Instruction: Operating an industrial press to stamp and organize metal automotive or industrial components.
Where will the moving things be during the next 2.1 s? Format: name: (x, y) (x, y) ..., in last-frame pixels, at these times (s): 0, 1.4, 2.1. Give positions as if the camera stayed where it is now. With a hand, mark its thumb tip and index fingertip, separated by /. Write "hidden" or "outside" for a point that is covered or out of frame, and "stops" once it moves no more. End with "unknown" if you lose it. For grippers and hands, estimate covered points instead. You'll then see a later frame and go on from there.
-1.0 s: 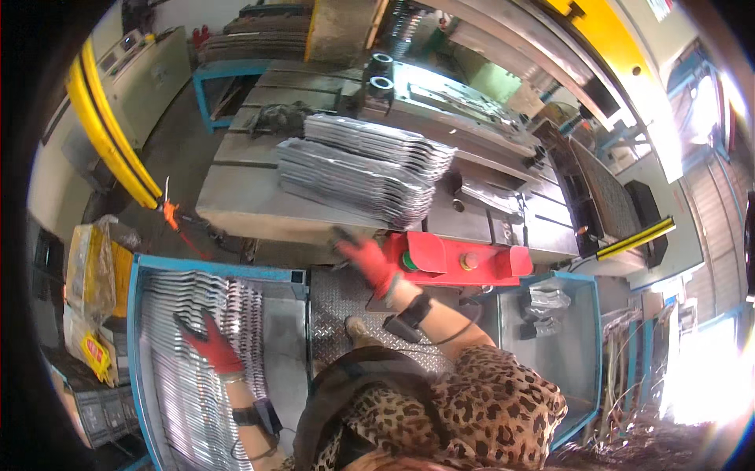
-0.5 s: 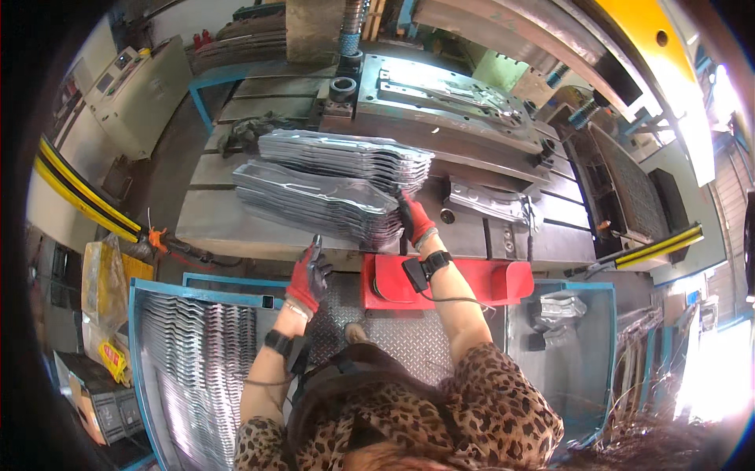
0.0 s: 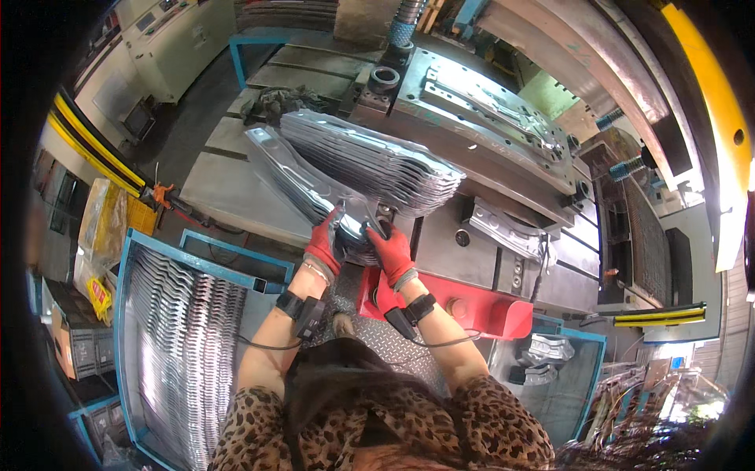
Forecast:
bunch of stamped metal panels: (319, 195) (223, 249) (182, 371)
left hand: (337, 208)/(348, 210) (239, 284)/(242, 275) (201, 375)/(206, 385)
right hand: (367, 228)/(381, 222) (277, 293)/(281, 257) (227, 377)/(222, 374)

